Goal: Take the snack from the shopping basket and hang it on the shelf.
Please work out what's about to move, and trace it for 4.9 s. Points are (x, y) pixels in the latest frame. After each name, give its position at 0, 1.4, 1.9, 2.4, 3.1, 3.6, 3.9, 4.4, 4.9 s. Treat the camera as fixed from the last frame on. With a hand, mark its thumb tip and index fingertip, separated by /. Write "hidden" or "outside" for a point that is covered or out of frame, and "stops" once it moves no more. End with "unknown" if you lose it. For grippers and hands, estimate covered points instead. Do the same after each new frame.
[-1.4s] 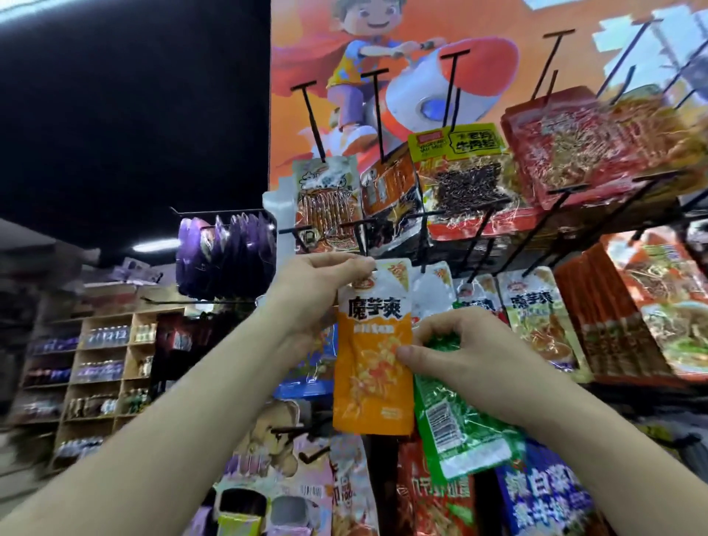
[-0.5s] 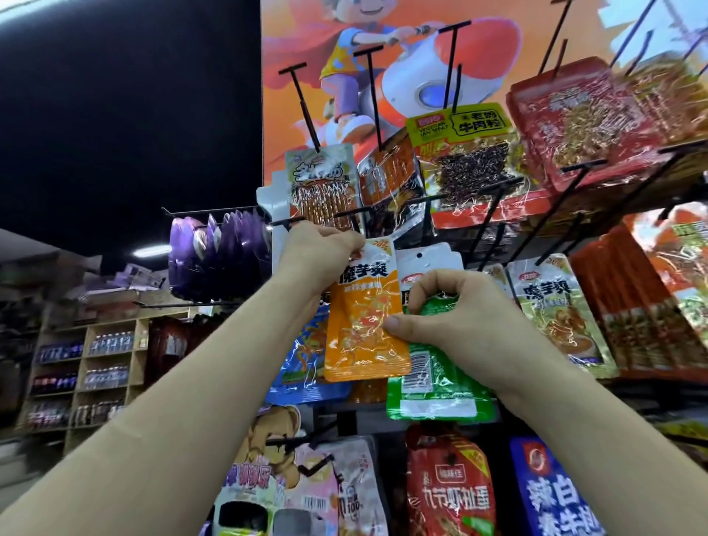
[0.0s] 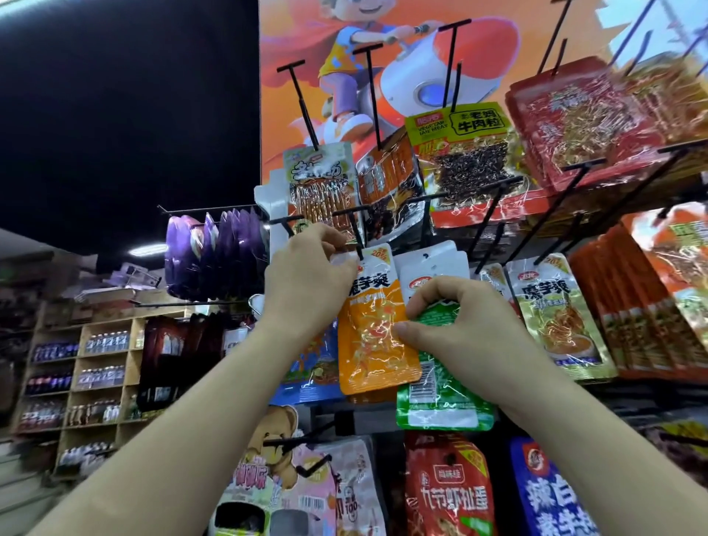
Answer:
orange konjac snack packet: (375, 320) (398, 347) stops
green konjac snack packet: (440, 343) (453, 321) (499, 323) (532, 325) (453, 306) (450, 327) (454, 324) (478, 353) hidden
green konjac snack packet: hidden (464, 315) (468, 328) (327, 381) (390, 316) (392, 325) (393, 345) (434, 359) (493, 311)
left hand: (356, 251)/(348, 238) (446, 298)/(458, 265) (440, 284)/(443, 267) (361, 281)/(359, 308) (421, 243)/(431, 226) (436, 256)/(428, 244) (422, 224)/(406, 240) (408, 256)/(405, 255) (437, 224)/(438, 219)
right hand: (394, 320)/(407, 318) (437, 323)/(427, 255) unknown

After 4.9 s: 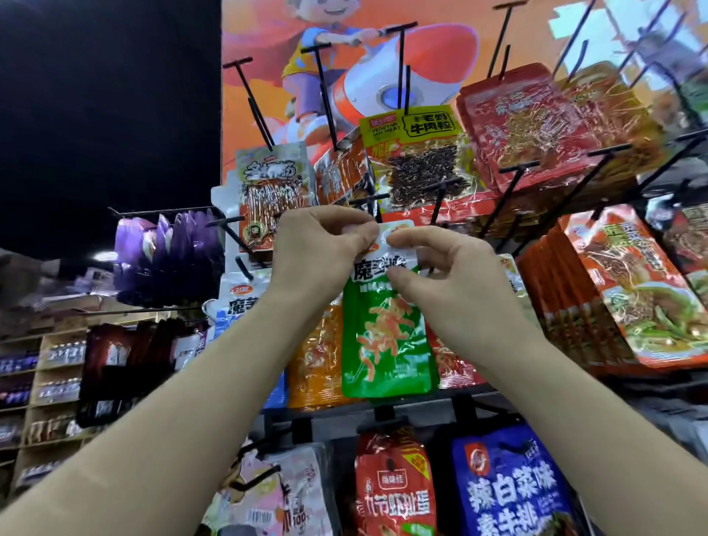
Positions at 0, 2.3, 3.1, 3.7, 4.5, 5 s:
green konjac snack packet: (385, 313) outside hidden hidden hidden hidden

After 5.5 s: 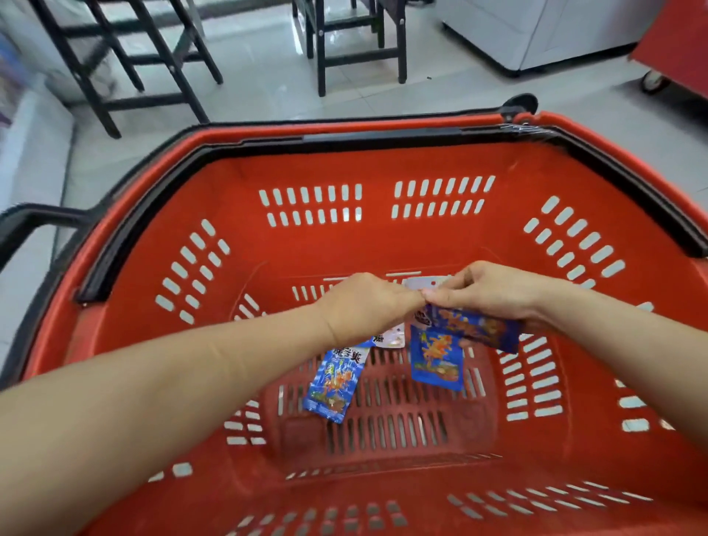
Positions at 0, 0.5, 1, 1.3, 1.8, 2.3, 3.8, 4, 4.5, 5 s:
blue konjac snack packet: (376, 336) (356, 336) (363, 360) (368, 360) (266, 233) hidden hidden hidden hidden hidden
blue konjac snack packet: (338, 378) (338, 378) (323, 369) (335, 385) hidden hidden hidden hidden hidden hidden
blue konjac snack packet: (435, 337) (450, 326) (449, 311) (446, 306) (326, 153) hidden hidden hidden hidden hidden
blue konjac snack packet: (470, 320) (453, 323) (452, 333) (449, 323) outside hidden hidden hidden hidden hidden
left hand: (407, 310)/(427, 302) (331, 404)/(345, 324) (334, 372)/(343, 345) (363, 377)/(344, 357) (280, 228)/(284, 215) unknown
right hand: (419, 298)/(421, 319) (433, 326)/(438, 309) (433, 316)/(439, 300) (432, 308)/(428, 295) (354, 220)/(324, 198) unknown

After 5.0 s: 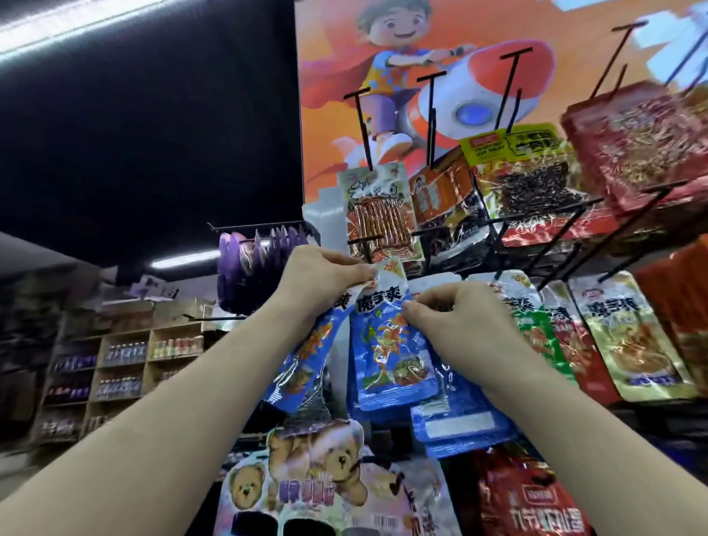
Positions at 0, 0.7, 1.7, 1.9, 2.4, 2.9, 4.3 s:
blue konjac snack packet: (310, 354) (316, 347) (365, 364) (368, 369) (377, 337) (378, 341) (380, 386)
blue konjac snack packet: (456, 381) (463, 385) (439, 448) (460, 443) (464, 419) (457, 410) (457, 401)
left hand: (381, 268)/(370, 266) (373, 276)/(365, 283) (356, 270)/(361, 277) (366, 283)/(365, 289) (377, 271)/(372, 270) (367, 271)/(361, 276) (428, 304)/(407, 301)
right hand: (401, 297)/(406, 327) (403, 311)/(416, 337) (370, 335)/(395, 375) (382, 353)/(397, 385) (402, 339)/(417, 372) (398, 343)/(414, 371) (431, 358)/(451, 318)

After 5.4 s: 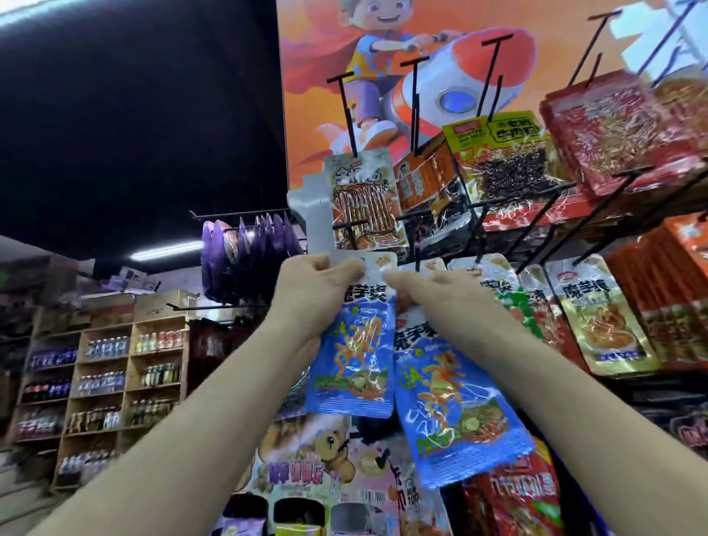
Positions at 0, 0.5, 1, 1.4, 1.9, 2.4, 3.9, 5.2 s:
blue konjac snack packet: (356, 337) (355, 319) (367, 318) (362, 321) (359, 330) (359, 330) hidden hidden
blue konjac snack packet: (448, 392) (439, 349) (455, 338) (450, 350) (443, 357) (432, 363) (372, 323) (365, 327)
left hand: (364, 267)/(368, 273) (356, 249)/(353, 256) (358, 253)/(356, 252) (351, 252)/(350, 253) (344, 258)/(340, 253) (412, 281)/(416, 288) (356, 254)/(352, 258) (366, 300)/(331, 249)
right hand: (387, 269)/(401, 308) (365, 274)/(392, 298) (368, 276)/(392, 286) (365, 280)/(396, 290) (413, 283)/(408, 287) (400, 295)/(422, 249) (397, 326)/(380, 279) (358, 288)/(386, 243)

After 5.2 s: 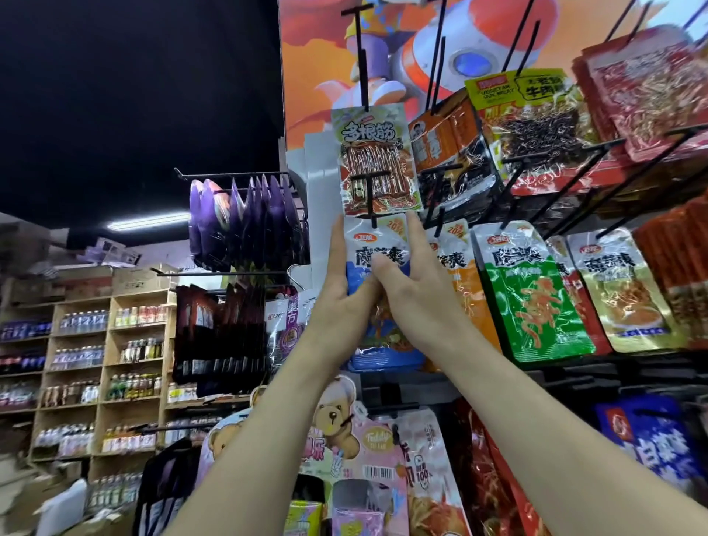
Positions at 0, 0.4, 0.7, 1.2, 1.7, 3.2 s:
left hand: (382, 265)/(345, 206) (376, 293)/(341, 240) (379, 304)/(347, 235) (389, 254)/(349, 203) (403, 275)/(359, 202) (500, 292)/(490, 223)
right hand: (375, 250)/(406, 203) (377, 286)/(413, 237) (375, 339)/(400, 249) (378, 321)/(411, 232) (378, 373)/(405, 255) (515, 261)/(534, 216)

